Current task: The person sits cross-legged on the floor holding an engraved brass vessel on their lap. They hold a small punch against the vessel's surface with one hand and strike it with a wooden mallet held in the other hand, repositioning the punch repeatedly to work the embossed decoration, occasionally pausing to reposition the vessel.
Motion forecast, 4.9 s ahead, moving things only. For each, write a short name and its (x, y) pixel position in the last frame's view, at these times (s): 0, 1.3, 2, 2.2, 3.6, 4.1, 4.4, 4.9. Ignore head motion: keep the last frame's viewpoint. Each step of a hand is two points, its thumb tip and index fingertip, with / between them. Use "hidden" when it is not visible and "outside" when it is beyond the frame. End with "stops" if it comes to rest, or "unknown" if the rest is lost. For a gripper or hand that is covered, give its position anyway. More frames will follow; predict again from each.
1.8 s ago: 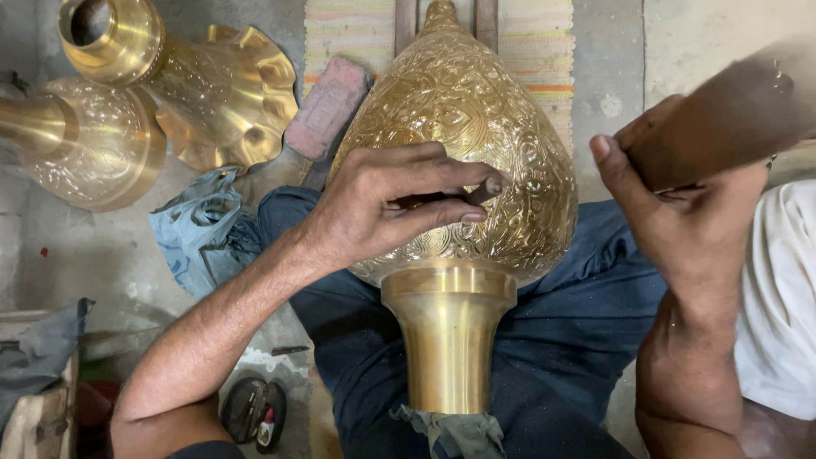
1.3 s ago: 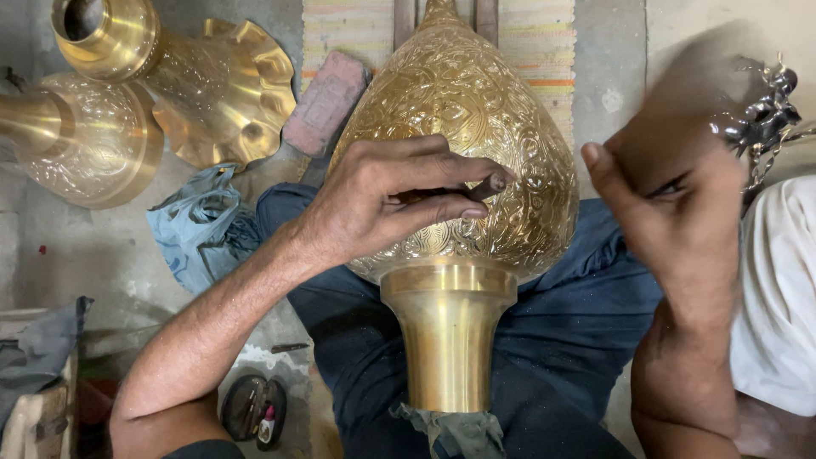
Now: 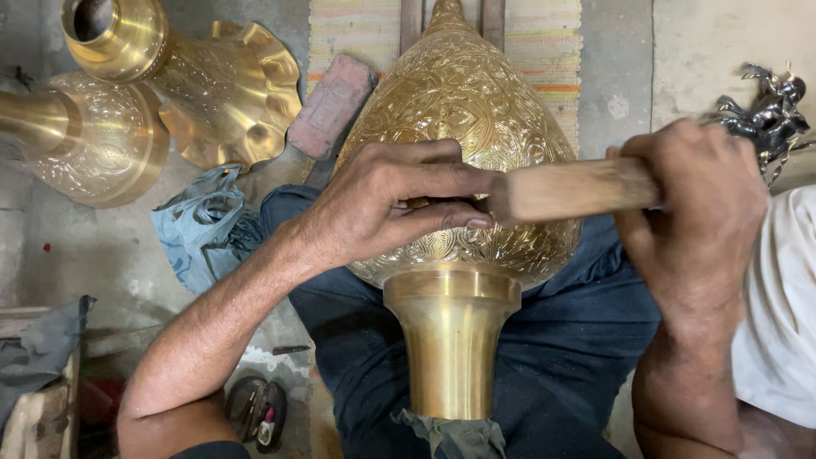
small metal punch: (485, 201) (473, 210) (453, 162) (458, 181) (463, 173) (464, 179) (465, 173) (466, 169)
wooden stick mallet: (612, 185) (603, 199) (581, 125) (589, 97) (586, 107) (586, 115) (600, 77) (618, 48)
left hand: (476, 228)/(496, 185) (467, 232)/(501, 195) (453, 193)/(454, 152) (457, 200)/(460, 159) (460, 199)/(464, 157) (462, 201)/(455, 171) (461, 202)/(456, 163) (462, 201)/(461, 157)
right hand: (610, 182)/(627, 167) (598, 168)/(627, 173) (587, 142)/(598, 105) (603, 109)/(610, 76) (604, 122)/(608, 71) (594, 129)/(601, 81) (590, 127)/(604, 76) (598, 119)/(613, 69)

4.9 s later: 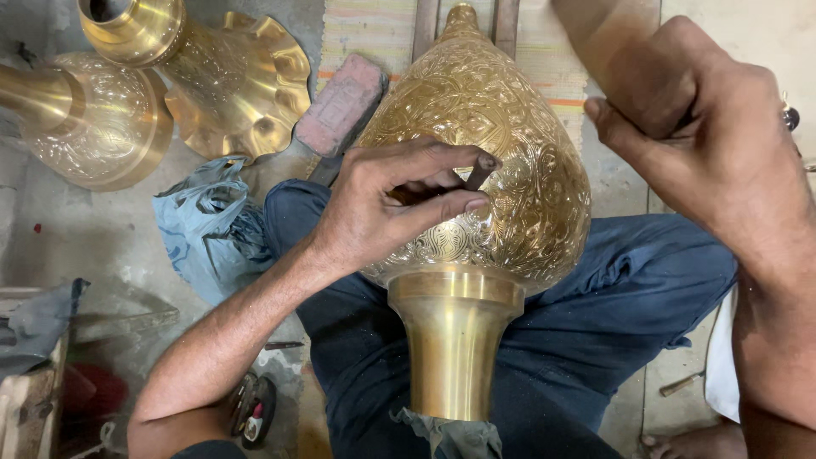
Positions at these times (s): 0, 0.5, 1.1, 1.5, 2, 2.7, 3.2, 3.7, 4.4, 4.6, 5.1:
wooden stick mallet: (634, 66) (598, 129) (613, 112) (603, 130) (639, 74) (606, 119) (616, 110) (616, 105) (616, 115) (610, 128) (607, 134)
right hand: (609, 134)/(628, 86) (611, 135)/(624, 92) (623, 135)/(635, 105) (601, 116)/(637, 117) (608, 128)/(640, 108) (600, 132)/(615, 94) (616, 134)/(624, 106) (610, 136)/(625, 96) (609, 148)/(616, 109) (617, 147)/(623, 101) (607, 146)/(621, 115)

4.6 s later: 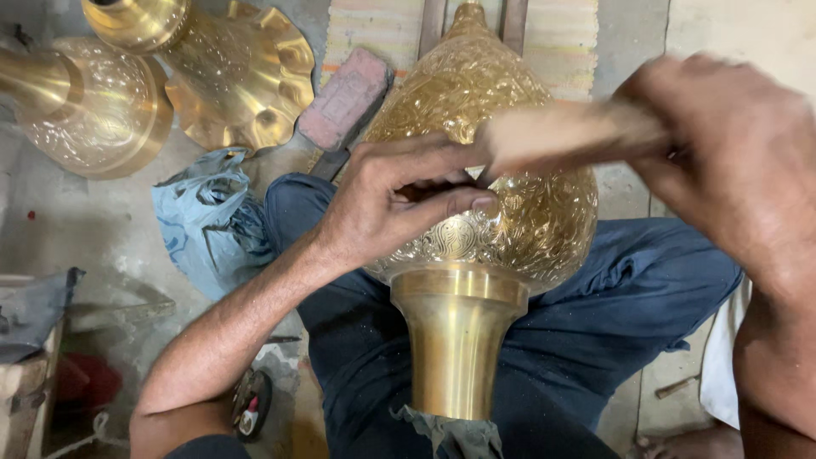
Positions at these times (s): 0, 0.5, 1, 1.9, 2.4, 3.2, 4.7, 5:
small metal punch: (486, 179) (480, 184) (478, 190) (484, 189) (301, 163) (318, 140) (461, 194) (466, 195)
wooden stick mallet: (618, 130) (616, 137) (613, 145) (641, 137) (694, 150) (633, 215) (602, 95) (595, 90)
left hand: (479, 202)/(482, 170) (479, 204)/(481, 167) (478, 205)/(486, 165) (470, 217)/(483, 182) (304, 156)/(316, 152) (317, 141)/(332, 137) (477, 213)/(460, 178) (476, 214)/(457, 174)
right hand: (625, 149)/(633, 104) (615, 148)/(631, 118) (612, 159)/(630, 113) (632, 165)/(642, 123) (631, 134)/(639, 148) (581, 194)/(592, 192) (589, 123)/(583, 61) (598, 108)/(604, 56)

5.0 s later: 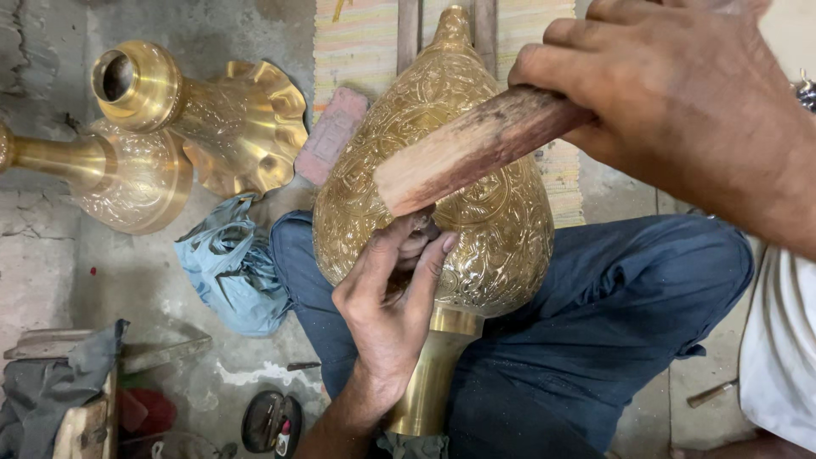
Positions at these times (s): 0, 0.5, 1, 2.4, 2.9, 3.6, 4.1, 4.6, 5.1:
wooden stick mallet: (542, 112) (551, 131) (555, 137) (564, 117) (561, 154) (570, 131) (572, 156) (560, 170) (602, 147)
left hand: (444, 246)/(417, 211) (444, 244)/(420, 218) (445, 244)/(421, 219) (447, 245)/(425, 214) (449, 245)/(427, 212) (451, 247)/(429, 209) (451, 249)/(428, 213) (448, 247)/(436, 210) (448, 254)/(435, 217)
right hand: (549, 129)/(544, 79) (568, 146)/(548, 94) (569, 150)/(555, 97) (587, 155)/(579, 101) (590, 151)/(585, 115) (589, 165)/(585, 114) (589, 163)/(589, 119) (570, 186)/(580, 152) (583, 181)/(594, 132)

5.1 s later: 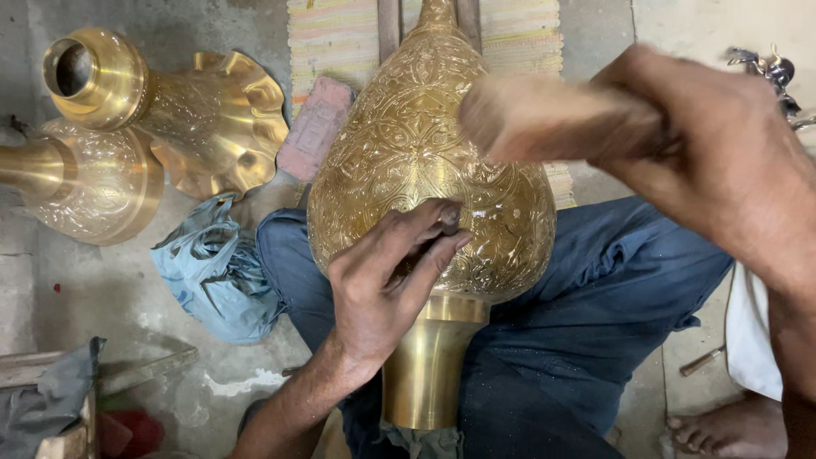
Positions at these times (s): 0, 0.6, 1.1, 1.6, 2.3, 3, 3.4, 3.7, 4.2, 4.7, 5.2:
small metal punch: (449, 221) (441, 230) (434, 222) (438, 236) (439, 231) (440, 225) (441, 222) (442, 227) (448, 224) (338, 180) (269, 152)
wooden stick mallet: (606, 122) (577, 143) (566, 146) (573, 163) (565, 163) (572, 141) (607, 133) (584, 158) (595, 139) (571, 180) (611, 172)
left hand: (454, 241)/(441, 204) (449, 244)/(429, 209) (445, 241)/(425, 210) (441, 244)/(422, 225) (448, 243)/(431, 213) (449, 242)/(432, 207) (447, 243)/(434, 211) (444, 243)/(432, 207) (454, 245)/(441, 210) (447, 252)/(442, 212) (276, 143)/(282, 138)
right hand: (587, 159)/(598, 108) (589, 161)/(598, 106) (580, 173)/(591, 118) (581, 171)/(588, 123) (579, 169)/(589, 125) (589, 176)/(597, 128) (588, 162)/(595, 109) (591, 175)/(590, 124) (582, 178)/(596, 136) (584, 183)/(592, 153) (564, 164)/(572, 168)

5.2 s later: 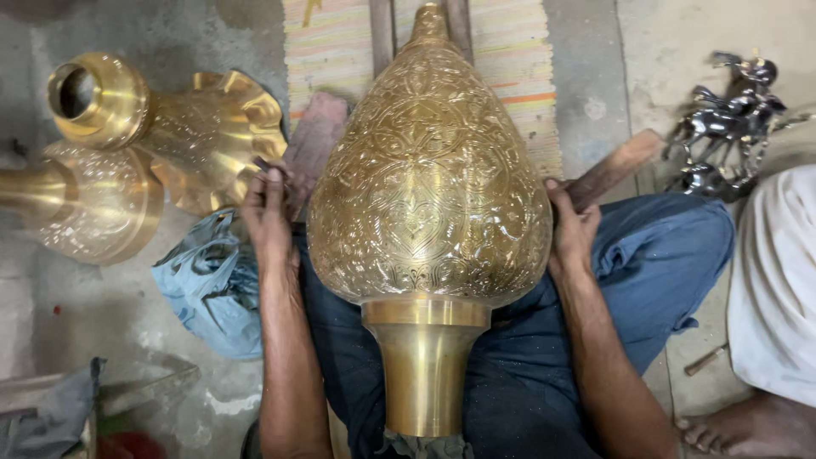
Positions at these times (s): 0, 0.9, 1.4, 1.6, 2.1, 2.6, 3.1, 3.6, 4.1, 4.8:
engraved teardrop brass vessel: (430, 210) (447, 211) stops
small metal punch: (268, 167) (374, 189) (466, 209) (488, 214) (480, 227) (486, 230) stops
wooden stick mallet: (606, 175) (601, 130) (580, 178) (574, 193) (596, 203) (668, 209) (632, 210) (599, 222) (596, 224) (594, 231)
left hand: (274, 158)/(281, 153) (340, 184)/(349, 182) (456, 235)/(463, 203) (473, 241)/(489, 202) (462, 251)/(480, 216) (467, 253)/(489, 213) (467, 254)/(486, 217) (471, 253)/(493, 220) (472, 254)/(496, 219) (474, 254)/(501, 220)
right hand: (559, 169)/(567, 172) (572, 142)/(557, 145) (585, 202)/(614, 171) (586, 225)/(604, 171) (599, 222)/(617, 166) (611, 214)/(644, 185) (602, 222)/(621, 206) (604, 209)/(631, 202) (604, 212)/(622, 203) (604, 217)/(621, 209)

